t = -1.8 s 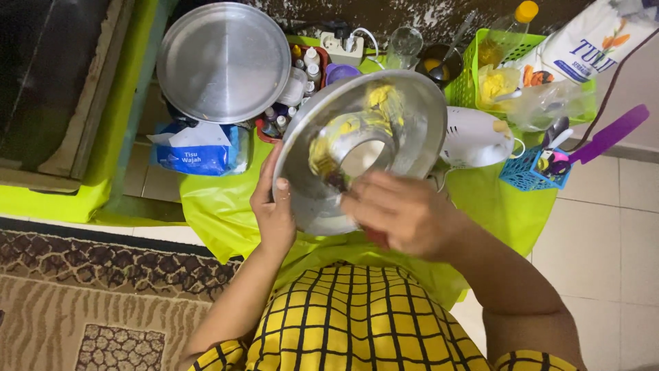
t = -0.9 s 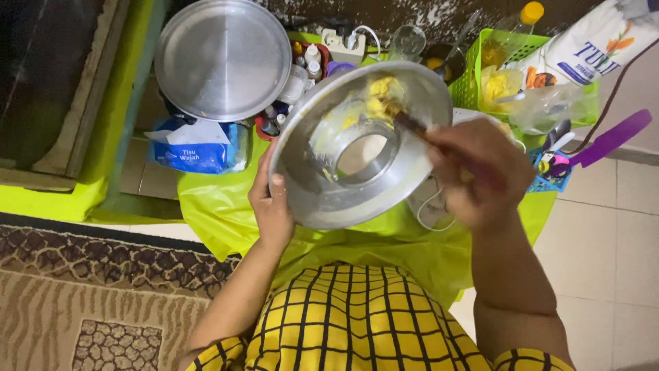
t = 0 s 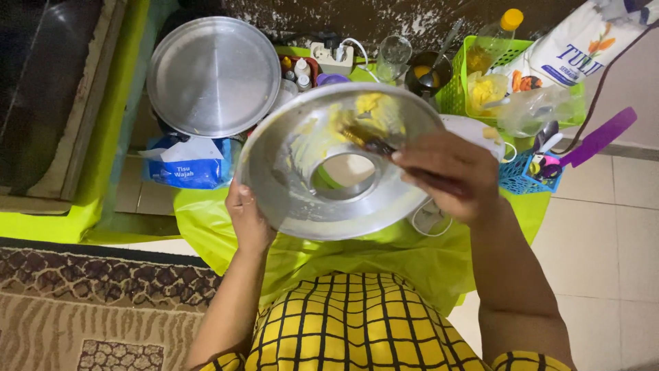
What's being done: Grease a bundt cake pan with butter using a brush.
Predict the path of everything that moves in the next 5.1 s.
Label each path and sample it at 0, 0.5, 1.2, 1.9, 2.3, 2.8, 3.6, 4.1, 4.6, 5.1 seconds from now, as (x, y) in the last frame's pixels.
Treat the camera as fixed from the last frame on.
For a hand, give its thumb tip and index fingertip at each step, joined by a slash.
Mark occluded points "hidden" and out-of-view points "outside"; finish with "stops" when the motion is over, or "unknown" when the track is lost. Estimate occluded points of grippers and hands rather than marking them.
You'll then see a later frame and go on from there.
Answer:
aluminum bundt cake pan: (342, 162) (333, 158) (351, 150) (339, 149) (306, 151) (301, 151) (312, 155) (302, 158) (281, 132) (278, 133)
pastry brush with red-brown handle: (404, 162) (416, 200) (372, 199) (378, 178) (395, 150) (385, 176) (376, 186) (385, 153) (403, 196) (388, 166)
left hand: (239, 185)/(244, 163) (238, 185)/(240, 160) (263, 189)/(254, 152) (241, 189)/(239, 165) (203, 186)/(223, 167) (193, 184)/(220, 172) (207, 187)/(231, 181) (194, 192)/(221, 175) (187, 187)/(210, 166) (185, 183)/(210, 164)
right hand: (400, 173)/(398, 161) (415, 198)/(412, 190) (371, 207)/(370, 196) (376, 184)/(380, 175) (395, 164)/(391, 151) (403, 203)/(384, 184) (371, 197)/(366, 188) (377, 159)/(374, 151) (404, 209)/(401, 194) (381, 170)/(389, 161)

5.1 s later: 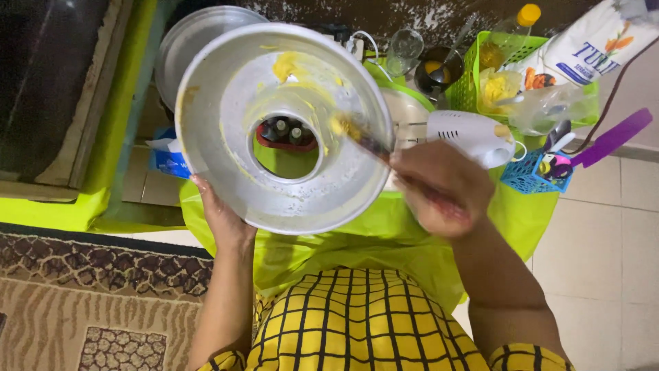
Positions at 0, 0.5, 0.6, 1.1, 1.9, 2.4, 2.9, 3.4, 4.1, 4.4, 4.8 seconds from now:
aluminum bundt cake pan: (285, 129) (290, 134) (297, 140) (301, 134) (314, 132) (307, 123) (326, 130) (328, 144) (348, 162) (345, 160) (343, 159)
pastry brush with red-brown handle: (397, 168) (396, 140) (386, 128) (402, 145) (408, 176) (395, 188) (364, 209) (360, 233) (387, 183) (388, 196) (398, 208)
left hand: (190, 177)/(215, 158) (190, 174)/(217, 154) (195, 177)/(220, 159) (214, 177)/(226, 164) (225, 187)/(246, 172) (229, 192)/(252, 174) (265, 188)/(241, 150) (267, 183)/(250, 138) (275, 203)/(264, 140) (272, 208)/(262, 141) (276, 214)/(264, 145)
right hand: (389, 171)/(399, 163) (390, 151)/(388, 135) (379, 139)/(375, 124) (392, 143)/(395, 138) (403, 180)/(405, 179) (399, 197)/(392, 190) (375, 229)/(361, 218) (375, 254)/(374, 253) (396, 205)/(390, 191) (408, 211)/(389, 192) (404, 209)/(408, 227)

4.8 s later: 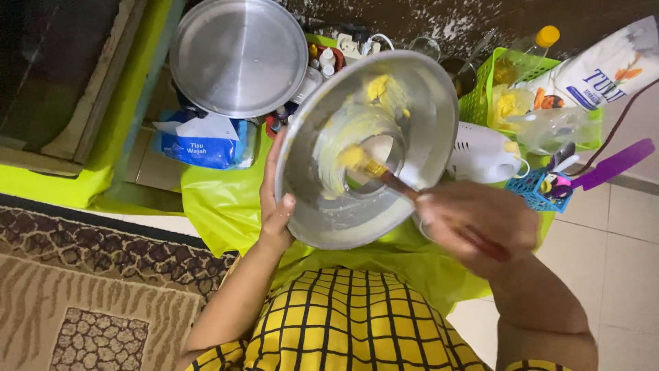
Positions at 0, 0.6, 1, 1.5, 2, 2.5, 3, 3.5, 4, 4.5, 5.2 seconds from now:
aluminum bundt cake pan: (367, 150) (375, 152) (370, 150) (358, 139) (351, 134) (347, 122) (351, 131) (382, 159) (370, 145) (381, 152) (365, 156)
pastry brush with red-brown handle: (420, 202) (369, 172) (361, 242) (384, 242) (398, 233) (368, 226) (422, 199) (404, 133) (483, 151) (350, 180) (467, 144)
left hand: (297, 199)/(286, 131) (306, 197)/(297, 131) (295, 174)/(297, 145) (272, 165)/(280, 139) (251, 156)/(273, 140) (248, 160)/(268, 139) (251, 172)/(268, 151) (295, 194)/(292, 136) (279, 194)/(283, 163) (291, 200)/(290, 160) (264, 184)/(274, 154)
right hand: (426, 203)/(429, 222) (365, 196)/(360, 182) (375, 273)/(369, 261) (397, 270)/(387, 256) (413, 264)/(396, 247) (365, 238)/(358, 233) (420, 201)/(419, 201) (395, 139)/(393, 133) (491, 155)/(494, 160) (345, 176)/(337, 181) (467, 169)/(464, 154)

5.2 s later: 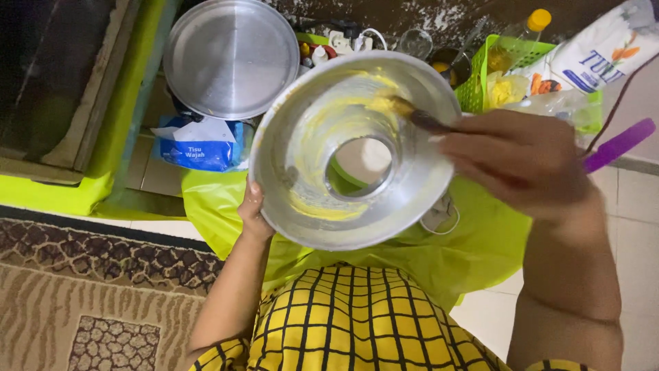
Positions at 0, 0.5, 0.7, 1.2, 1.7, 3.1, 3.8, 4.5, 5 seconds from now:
aluminum bundt cake pan: (355, 151) (332, 145) (336, 151) (314, 137) (306, 130) (358, 136) (360, 135) (337, 124) (361, 129)
pastry brush with red-brown handle: (448, 134) (422, 196) (456, 150) (452, 199) (433, 178) (458, 118) (435, 136) (333, 221) (338, 195)
left hand: (256, 185)/(265, 155) (232, 189)/(245, 158) (237, 194)/(246, 158) (206, 186)/(221, 156) (208, 188)/(219, 164) (285, 206)/(269, 148) (281, 201)/(273, 158) (238, 190)/(258, 158) (268, 188)/(268, 157)
right hand: (449, 159)/(445, 144) (426, 210)/(414, 202) (447, 167)/(444, 153) (457, 214)/(446, 204) (439, 195)/(427, 185) (459, 129)/(468, 113) (438, 144)/(440, 135) (337, 229)/(320, 228) (342, 203)/(336, 194)

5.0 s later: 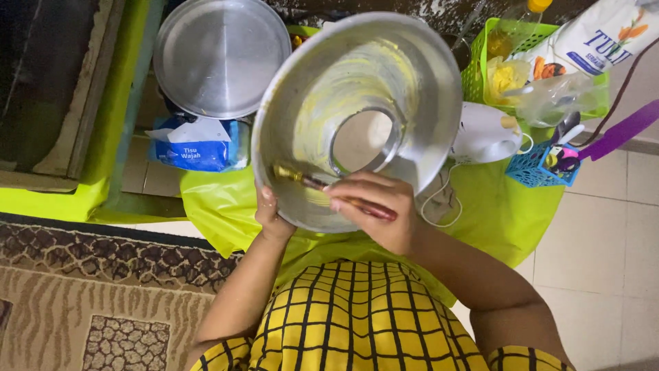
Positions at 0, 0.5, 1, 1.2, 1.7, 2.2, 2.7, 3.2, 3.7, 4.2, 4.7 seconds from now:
aluminum bundt cake pan: (356, 123) (335, 110) (330, 122) (336, 126) (322, 138) (314, 126) (336, 123) (322, 113) (322, 109) (262, 106) (260, 111)
pastry brush with red-brown handle: (333, 192) (366, 200) (414, 151) (419, 138) (412, 113) (399, 148) (371, 147) (357, 203) (336, 211) (327, 205) (340, 146)
left hand: (264, 186)/(263, 155) (255, 184)/(258, 157) (242, 182)/(249, 156) (237, 182)/(252, 149) (222, 190)/(236, 167) (212, 184)/(226, 164) (254, 186)/(252, 159) (234, 188)/(238, 152) (267, 207)/(228, 127) (233, 206)/(183, 142) (237, 218)/(177, 151)
right hand: (337, 200)/(330, 191) (363, 206)/(359, 211) (413, 155)/(408, 149) (415, 151)/(401, 133) (401, 123)/(394, 121) (406, 164)/(392, 154) (373, 161)/(376, 145) (365, 215)/(343, 211) (336, 219)/(328, 213) (335, 213)/(316, 212) (349, 155)/(339, 149)

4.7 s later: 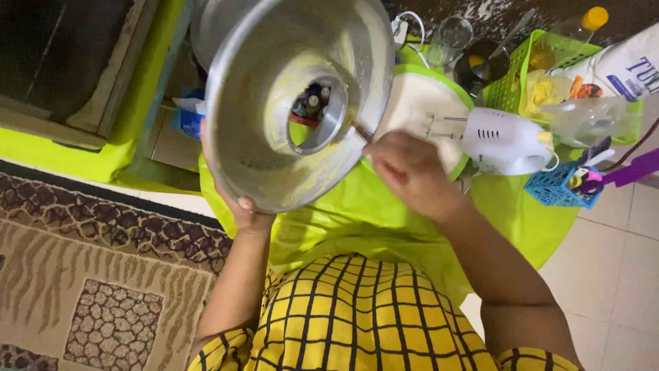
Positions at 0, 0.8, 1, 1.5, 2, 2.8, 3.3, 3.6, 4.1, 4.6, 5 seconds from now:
aluminum bundt cake pan: (299, 98) (299, 100) (318, 110) (314, 111) (304, 108) (303, 109) (320, 121) (297, 121) (307, 130) (336, 143) (332, 145)
pastry brush with red-brown handle: (371, 144) (377, 163) (387, 137) (397, 115) (403, 134) (381, 86) (397, 84) (389, 148) (404, 136) (377, 107) (408, 118)
left hand: (263, 206)/(207, 128) (247, 194)/(198, 122) (268, 202)/(219, 122) (259, 192)/(215, 111) (258, 195)/(208, 114) (245, 188)/(206, 108) (255, 180)/(229, 106) (234, 176)/(212, 111) (240, 180)/(217, 120) (256, 173)/(259, 127) (249, 167)/(253, 132)
right hand: (378, 155)/(369, 148) (386, 171)/(378, 163) (388, 154)/(378, 139) (403, 147)/(390, 130) (409, 152)/(402, 150) (389, 111)/(387, 103) (398, 97)/(398, 101) (406, 170)/(398, 165) (423, 162)/(409, 154) (391, 127)/(382, 123) (421, 142)/(413, 136)

